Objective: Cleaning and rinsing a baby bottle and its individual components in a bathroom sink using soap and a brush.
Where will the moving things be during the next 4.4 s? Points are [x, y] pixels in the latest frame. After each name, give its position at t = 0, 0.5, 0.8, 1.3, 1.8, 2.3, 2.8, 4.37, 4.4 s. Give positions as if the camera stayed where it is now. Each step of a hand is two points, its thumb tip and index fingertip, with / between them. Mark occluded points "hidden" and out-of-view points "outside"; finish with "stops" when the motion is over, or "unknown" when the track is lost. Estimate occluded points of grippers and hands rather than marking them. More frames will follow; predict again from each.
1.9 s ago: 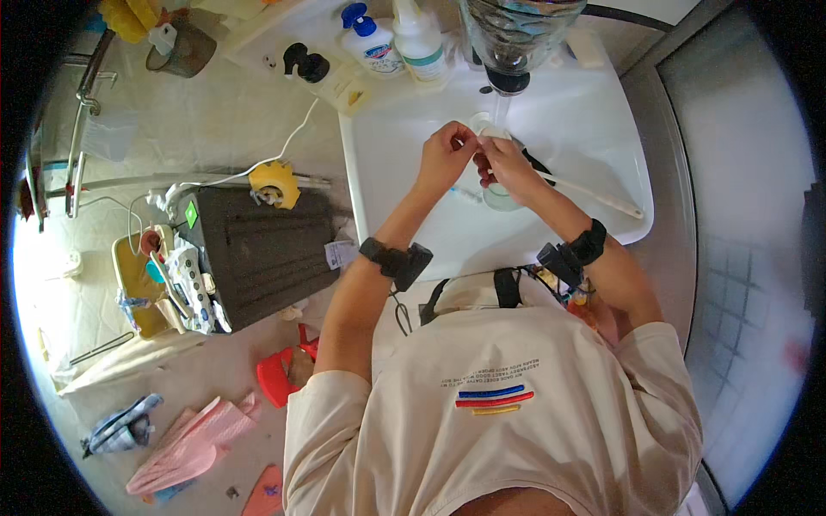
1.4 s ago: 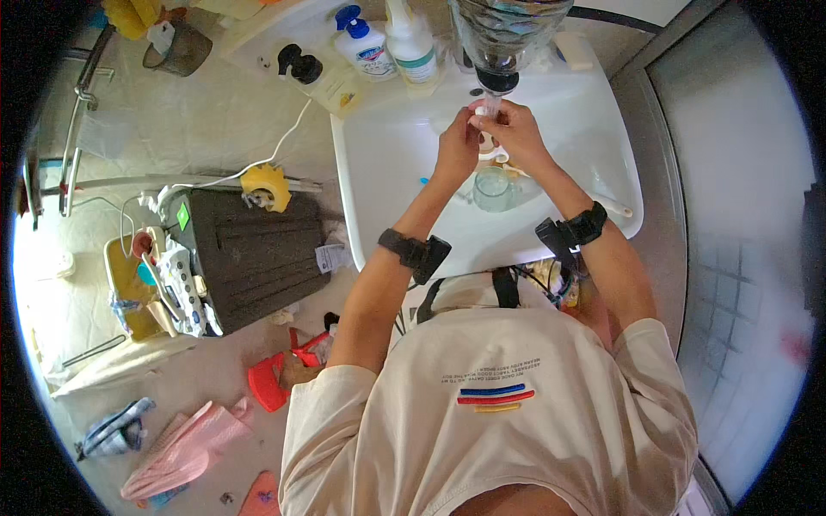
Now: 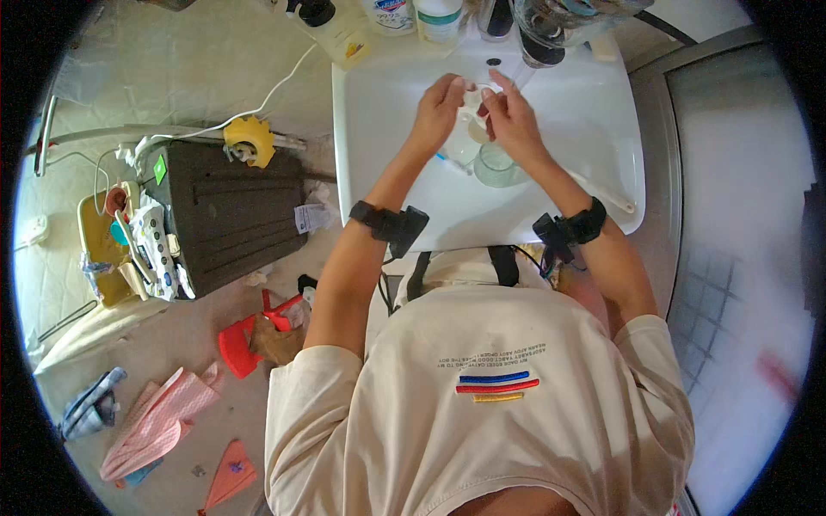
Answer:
small white straw weight: [470, 88] [429, 103] [412, 106] [427, 113] [496, 87] [509, 97] [518, 85] stops
thin wire straw brush: hidden hidden hidden [534, 127] [569, 112] [595, 97] [599, 80] [553, 70] [554, 70]
left hand: [463, 83]/[473, 90] [431, 105]/[431, 105] [415, 107]/[421, 108] [428, 110]/[436, 119] [502, 90]/[501, 99] [501, 88]/[522, 98] [508, 76]/[519, 95] [511, 81]/[525, 95] [511, 81]/[527, 95]
right hand: [479, 97]/[476, 92] [463, 152]/[462, 151] [466, 151]/[461, 143] [538, 121]/[535, 120] [515, 117]/[504, 114] [549, 93]/[541, 87] [542, 84]/[535, 79] [552, 74]/[544, 76] [555, 73]/[546, 75]

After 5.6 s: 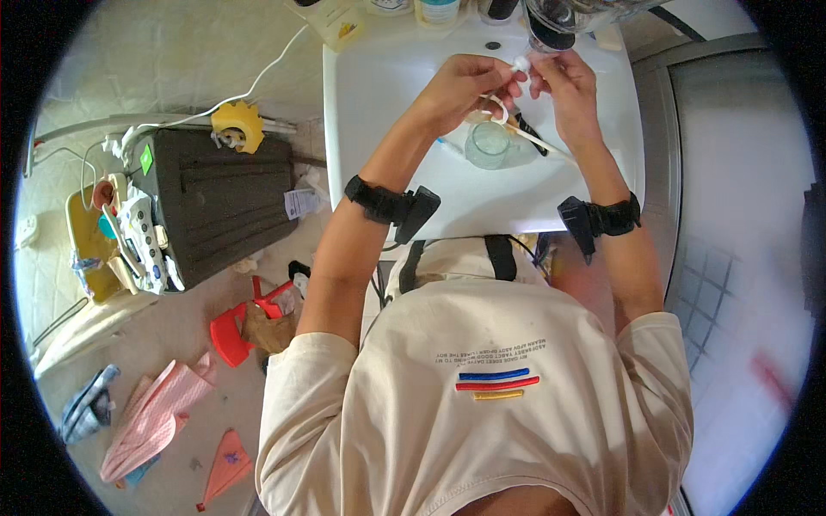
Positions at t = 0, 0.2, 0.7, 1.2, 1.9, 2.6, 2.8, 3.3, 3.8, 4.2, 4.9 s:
small white straw weight: [520, 64] [518, 60] [515, 76] [508, 78] [524, 60] [518, 61] hidden hidden hidden hidden hidden
thin wire straw brush: [546, 54] [543, 54] [550, 62] [569, 51] [566, 51] hidden hidden hidden [573, 110] [577, 110] [561, 91]
left hand: [510, 72]/[520, 84] [515, 61]/[520, 79] [515, 76]/[512, 88] [500, 68]/[520, 76] [521, 57]/[536, 68] [527, 66]/[515, 62] [519, 76]/[511, 64] [504, 67]/[490, 71] [543, 76]/[534, 90] [524, 66]/[529, 72] [536, 76]/[530, 74]
right hand: [537, 56]/[532, 61] [530, 61]/[522, 69] [560, 60]/[552, 66] [592, 47]/[580, 50] [573, 46]/[565, 53] [537, 63]/[531, 63] [530, 57]/[525, 61] [512, 52]/[498, 61] [596, 81]/[585, 87] [597, 89]/[589, 92] [543, 96]/[534, 90]

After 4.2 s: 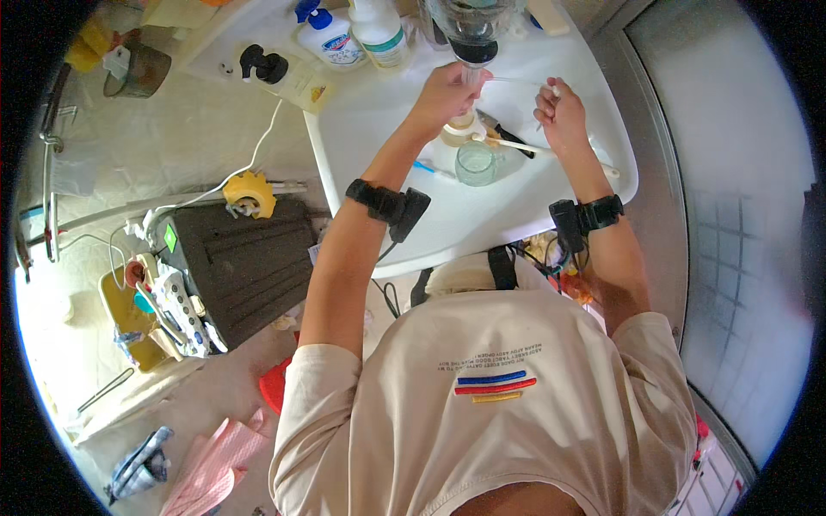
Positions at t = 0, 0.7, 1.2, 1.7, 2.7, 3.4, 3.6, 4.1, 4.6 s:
thin wire straw brush: [546, 106] [527, 92] [496, 77] [527, 96] [544, 96] [546, 103] [546, 107] hidden hidden
left hand: [480, 81]/[487, 85] [490, 88]/[486, 87] [445, 73]/[445, 76] [415, 107]/[421, 95] outside outside outside [452, 129]/[440, 130] [453, 181]/[442, 178]
right hand: [558, 78]/[551, 83] [511, 102]/[502, 99] [475, 95]/[467, 93] [513, 107]/[502, 111] [528, 109]/[517, 114] [529, 116]/[517, 120] [533, 116]/[521, 126] [539, 175]/[543, 173] [471, 175]/[474, 174]

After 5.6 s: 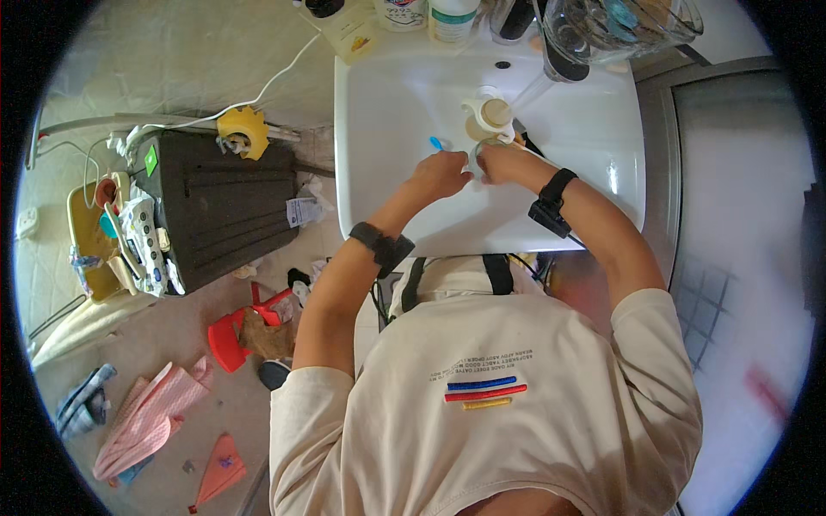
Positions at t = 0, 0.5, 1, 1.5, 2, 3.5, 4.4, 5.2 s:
small clear bottle valve: hidden [494, 129] [521, 101] [526, 78] [534, 85] [533, 82] [419, 48] hidden
baby bottle with cream handles: [490, 117] [490, 117] [490, 117] [490, 117] [490, 117] [490, 117] [478, 111] [473, 120]
left hand: [469, 177]/[459, 168] [493, 132]/[500, 125] [517, 93]/[523, 95] [515, 71]/[520, 89] [535, 83]/[532, 94] [540, 85]/[538, 77] [420, 55]/[421, 36] outside
right hand: [490, 177]/[490, 170] [510, 130]/[503, 127] [536, 105]/[529, 92] [526, 73]/[527, 83] [550, 77]/[530, 80] [550, 84]/[524, 82] [468, 128]/[478, 103] [496, 98]/[484, 98]

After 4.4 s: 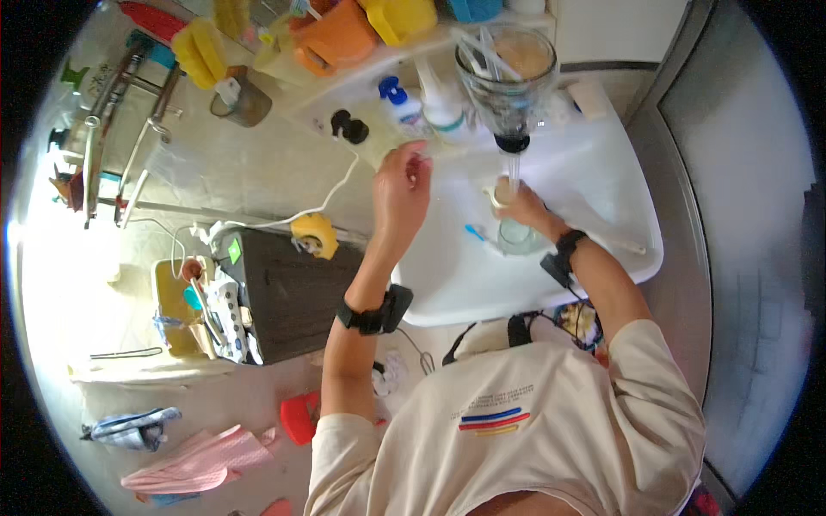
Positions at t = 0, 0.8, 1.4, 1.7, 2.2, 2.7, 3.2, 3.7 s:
baby bottle with cream handles: [505, 193] [492, 202] [508, 186] [499, 184] [497, 180] [491, 168] [490, 170] [528, 173]
left hand: [425, 163]/[423, 150] [511, 46]/[524, 43] [414, 133]/[414, 120] [450, 182]/[445, 170] [494, 176]/[482, 177] [489, 164]/[465, 153] [479, 165]/[471, 162] [498, 207]/[501, 199]
right hand: [500, 210]/[504, 186] [507, 179]/[501, 181] [515, 177]/[520, 153] [512, 178]/[517, 160] [519, 171]/[518, 156] [521, 145]/[514, 152] [506, 146]/[509, 164] [532, 186]/[541, 154]

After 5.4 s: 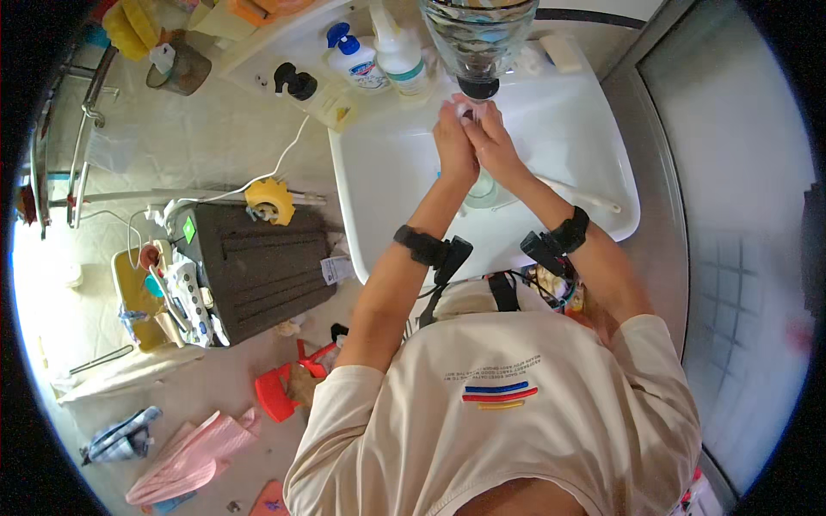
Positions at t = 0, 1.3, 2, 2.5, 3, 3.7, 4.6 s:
white bottle collar ring: [465, 112] [487, 113] [487, 113] [497, 125] [474, 134] [476, 123] [496, 121]
left hand: [452, 105]/[474, 104] [466, 96]/[473, 110] [490, 111]/[481, 116] [462, 100]/[476, 106] [453, 114]/[476, 111] [452, 105]/[470, 98] [439, 129]/[453, 123]
right hand: [472, 109]/[470, 98] [495, 102]/[490, 112] [490, 105]/[482, 123] [513, 117]/[499, 112] [488, 153]/[485, 138] [480, 150]/[488, 103] [492, 142]/[501, 118]

